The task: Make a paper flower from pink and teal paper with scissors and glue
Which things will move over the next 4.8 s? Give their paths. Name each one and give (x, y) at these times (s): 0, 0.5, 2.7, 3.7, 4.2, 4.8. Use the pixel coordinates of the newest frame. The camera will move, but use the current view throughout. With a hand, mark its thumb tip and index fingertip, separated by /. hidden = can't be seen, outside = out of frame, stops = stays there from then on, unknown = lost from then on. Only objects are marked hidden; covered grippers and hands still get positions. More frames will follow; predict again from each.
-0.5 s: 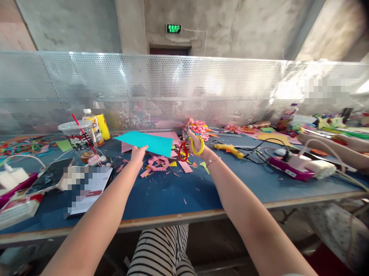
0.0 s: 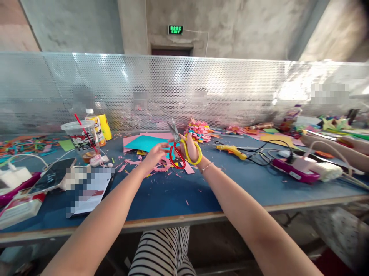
teal paper sheet: (146, 143) (146, 143) (156, 146) hidden hidden (155, 148)
red and yellow scissors: (182, 147) hidden (216, 137) (195, 146) stops
left hand: (168, 152)/(170, 146) (173, 156)/(173, 150) (147, 148)/(144, 147) unknown

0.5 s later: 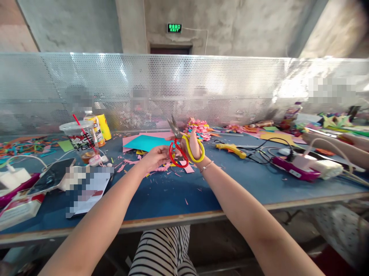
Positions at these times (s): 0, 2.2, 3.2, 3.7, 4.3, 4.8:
teal paper sheet: (146, 143) (155, 146) hidden hidden (154, 147) (138, 127)
red and yellow scissors: hidden (216, 135) (194, 145) (194, 144) (194, 146) (190, 147)
pink paper ring: (160, 163) (160, 163) (156, 164) (151, 165) stops
left hand: (172, 155)/(172, 150) (147, 148)/(144, 147) unknown

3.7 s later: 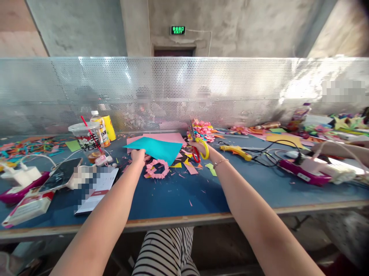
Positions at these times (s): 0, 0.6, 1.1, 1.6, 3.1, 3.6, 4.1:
teal paper sheet: hidden (158, 148) (142, 128) (150, 129) (162, 132) (160, 132) (158, 132)
right hand: (188, 143)/(190, 143) (188, 146)/(192, 149) (184, 142)/(190, 149) (185, 139)/(190, 147) (186, 134)/(185, 142) (187, 133)/(186, 141) (189, 132)/(184, 142)

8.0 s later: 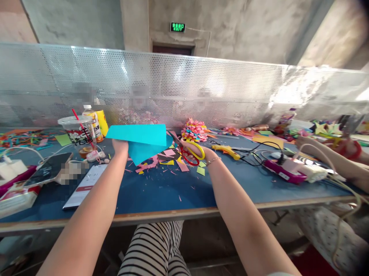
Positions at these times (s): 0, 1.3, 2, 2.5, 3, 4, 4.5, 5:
teal paper sheet: (141, 140) (140, 129) (138, 128) (137, 127) (143, 126) (173, 137) (165, 139) (166, 145)
red and yellow scissors: (188, 150) hidden (188, 149) (189, 150) (191, 151) (235, 215) (217, 223) (218, 227)
left hand: (125, 134)/(127, 135) (122, 132)/(124, 135) (120, 133)/(122, 137) (120, 131)/(121, 135) (124, 128)/(124, 133) (151, 127)/(152, 125) (143, 126)/(146, 120) (144, 128)/(147, 126)

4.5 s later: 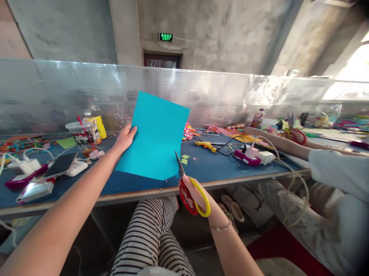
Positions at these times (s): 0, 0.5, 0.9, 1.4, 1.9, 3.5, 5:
teal paper sheet: (154, 136) (155, 141) (155, 142) (154, 149) (180, 165) (172, 174) (183, 188)
red and yellow scissors: (189, 189) (189, 191) (188, 193) (185, 201) (180, 217) (172, 220) hidden
left hand: (137, 127)/(139, 123) (138, 129)/(140, 127) (139, 128)/(141, 127) (142, 132)/(145, 129) (171, 147)/(174, 139) (158, 192)/(159, 201) (153, 190)/(151, 194)
right hand: (184, 176)/(181, 187) (183, 178)/(180, 192) (183, 183)/(179, 196) (176, 193)/(178, 204) (176, 198)/(172, 223) (168, 203)/(163, 219) unknown

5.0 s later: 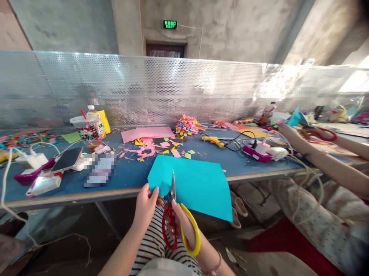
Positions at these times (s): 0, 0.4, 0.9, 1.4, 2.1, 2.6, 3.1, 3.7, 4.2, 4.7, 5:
teal paper sheet: (192, 184) (196, 186) (191, 183) (190, 183) (189, 183) (190, 184) (185, 184) (182, 182) (183, 179) (182, 184) (180, 182)
red and yellow scissors: hidden (180, 216) (183, 217) (188, 229) (185, 218) (185, 213) (181, 210) (178, 202) (178, 197) (174, 198) (174, 196)
left hand: (161, 186)/(159, 190) (158, 183)/(157, 185) (171, 200)/(170, 195) unknown

